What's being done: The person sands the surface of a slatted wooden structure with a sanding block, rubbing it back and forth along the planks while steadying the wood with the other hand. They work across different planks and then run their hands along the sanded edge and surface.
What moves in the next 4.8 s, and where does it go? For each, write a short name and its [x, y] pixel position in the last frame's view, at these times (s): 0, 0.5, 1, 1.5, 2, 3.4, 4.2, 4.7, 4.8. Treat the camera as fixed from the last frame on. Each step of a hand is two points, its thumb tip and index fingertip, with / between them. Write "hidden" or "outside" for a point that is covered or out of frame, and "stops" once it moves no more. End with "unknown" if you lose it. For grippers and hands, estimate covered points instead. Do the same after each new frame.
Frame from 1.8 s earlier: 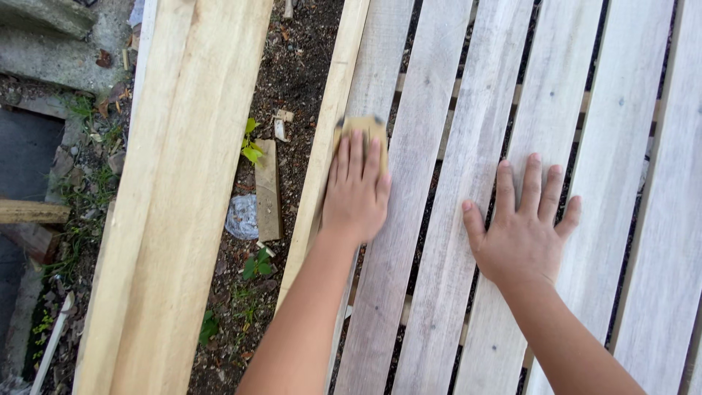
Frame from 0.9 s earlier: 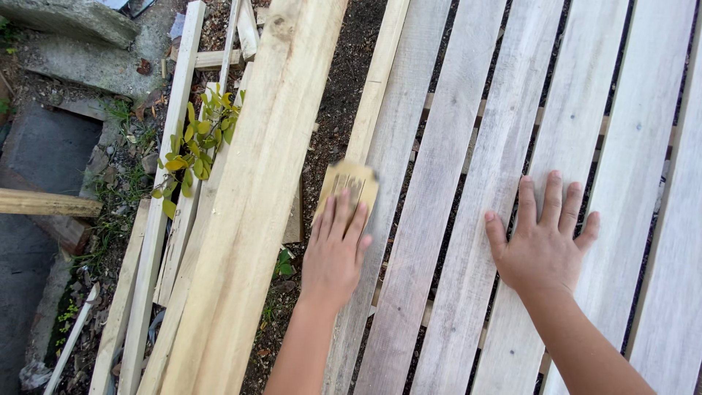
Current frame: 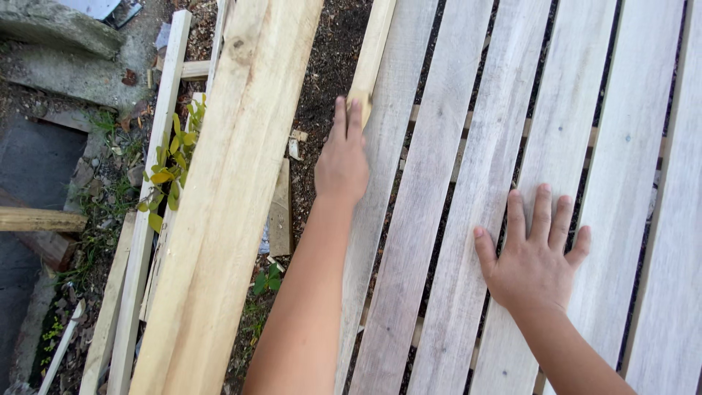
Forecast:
wooden sanding block: [359, 115] [334, 212] [351, 147] [345, 168] [337, 205] [352, 142] [318, 273] [365, 65] [365, 93]
left hand: [358, 135]/[352, 96] [338, 226]/[330, 192] [357, 169]/[346, 131] [349, 178]/[340, 141] [342, 223]/[330, 190] [355, 163]/[347, 125] [323, 287]/[313, 251] [377, 89]/[370, 44] [372, 108]/[363, 69]
right hand: [482, 232]/[521, 194] [483, 228]/[520, 190] [482, 229]/[518, 191] [484, 229]/[521, 191] [483, 227]/[520, 189] [466, 224]/[495, 182] [463, 226]/[493, 183] stops

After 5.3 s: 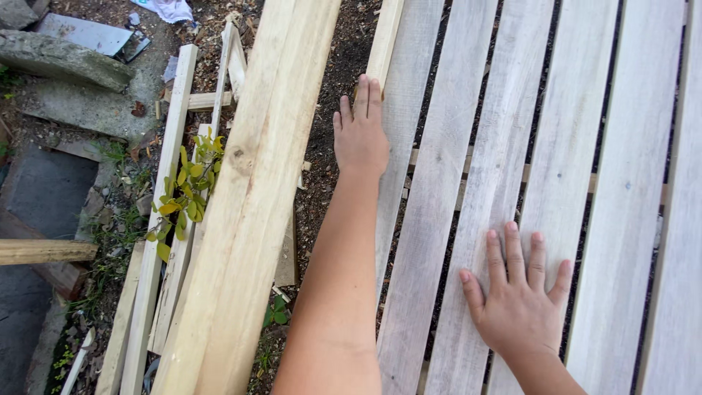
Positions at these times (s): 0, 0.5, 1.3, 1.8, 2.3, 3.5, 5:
wooden sanding block: [367, 99] [360, 130] [363, 105] [361, 119] [348, 200] [352, 181] [339, 252]
left hand: [370, 127]/[372, 79] [361, 157]/[365, 110] [365, 137]/[374, 87] [363, 151]/[370, 100] [345, 226]/[353, 179] [349, 213]/[351, 165] [339, 271]/[336, 233]
right hand: [465, 273]/[494, 229] [466, 279]/[495, 235] [467, 276]/[496, 233] [467, 276]/[495, 233] [464, 273]/[493, 230] [469, 265]/[498, 220] [470, 258]/[498, 214]

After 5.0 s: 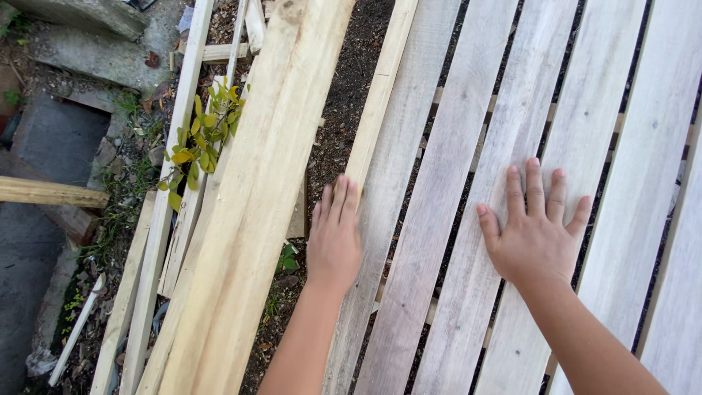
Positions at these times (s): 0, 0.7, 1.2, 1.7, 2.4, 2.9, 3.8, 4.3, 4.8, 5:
wooden sanding block: [351, 200] [376, 110] [340, 233] [390, 72] [376, 113] [359, 178] [365, 162] [382, 97] [352, 201] [359, 176]
left hand: [350, 218]/[350, 181] [379, 135]/[376, 91] [345, 250]/[337, 212] [389, 92]/[388, 45] [377, 132]/[374, 91] [363, 196]/[355, 156] [366, 178]/[360, 138] [377, 122]/[379, 75] [355, 213]/[345, 176] [361, 189]/[352, 152]

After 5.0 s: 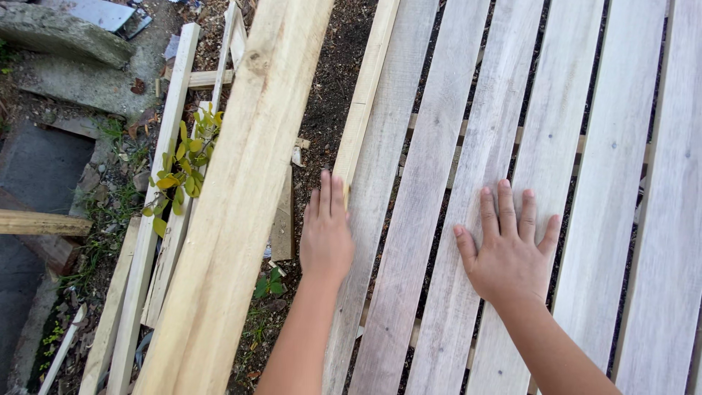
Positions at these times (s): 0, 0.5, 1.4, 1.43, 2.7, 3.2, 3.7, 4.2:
wooden sanding block: [341, 197] [355, 143] [358, 125] [356, 134] [380, 230] [411, 276] [249, 194] [308, 55]
left hand: [343, 211]/[334, 175] [356, 161]/[349, 121] [362, 142]/[353, 102] [358, 155]/[349, 115] [386, 240]/[378, 207] [417, 265]/[403, 232] [263, 189]/[257, 161] [327, 48]/[288, 2]
right hand: [460, 230]/[489, 190] [459, 234]/[488, 194] [461, 236]/[489, 196] [460, 235]/[489, 195] [461, 232]/[490, 190] [459, 223]/[487, 184] [417, 224]/[416, 196] [430, 216]/[428, 190]

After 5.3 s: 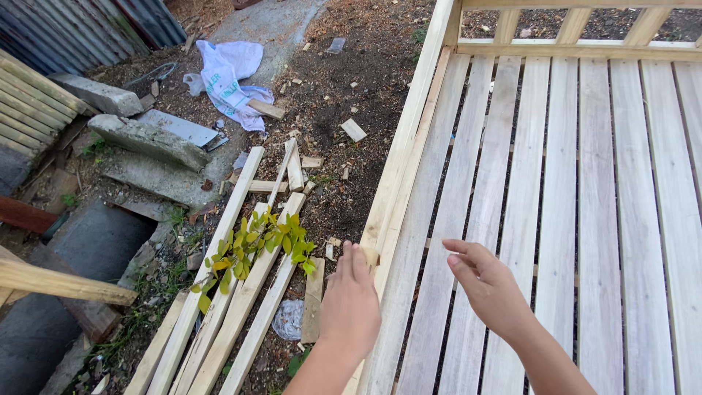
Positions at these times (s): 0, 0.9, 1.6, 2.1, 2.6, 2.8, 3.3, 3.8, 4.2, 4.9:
wooden sanding block: [365, 261] [365, 271] [393, 185] [388, 205] [396, 177] [368, 248] [402, 151] [370, 249] [398, 159] [381, 211]
left hand: [368, 273]/[351, 239] [374, 275]/[356, 270] [399, 184]/[374, 165] [381, 216]/[371, 176] [393, 199]/[380, 165] [370, 270]/[360, 232] [398, 172]/[388, 139] [370, 278]/[363, 233] [396, 175]/[390, 139] [381, 216]/[369, 183]
right hand: [452, 256]/[448, 245] [464, 241]/[459, 231] [468, 246]/[464, 236] [472, 246]/[468, 241] [480, 257]/[475, 248] [474, 264]/[468, 255] [478, 248]/[474, 242] [476, 252]/[489, 216] [488, 243]/[508, 203] [498, 264]/[504, 229]

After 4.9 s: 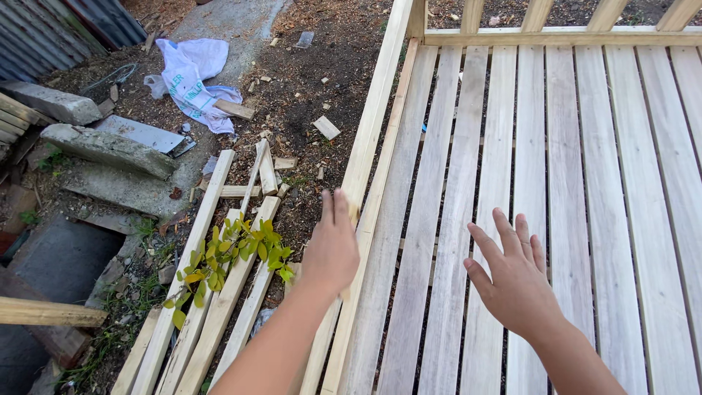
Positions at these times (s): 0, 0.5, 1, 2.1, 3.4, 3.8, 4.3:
wooden sanding block: [348, 215] [358, 176] [348, 204] [361, 156] [344, 247] [359, 149] [329, 265]
left hand: [347, 220]/[333, 186] [361, 175]/[340, 159] [353, 206]/[329, 190] [364, 164]/[340, 146] [334, 267]/[335, 218] [360, 167]/[359, 128] [320, 297]/[322, 249]
right hand: [466, 262]/[471, 225] [470, 272]/[474, 237] [460, 270]/[461, 239] [472, 263]/[478, 240] [473, 297]/[474, 281] [473, 285]/[474, 269] [447, 302]/[447, 280]

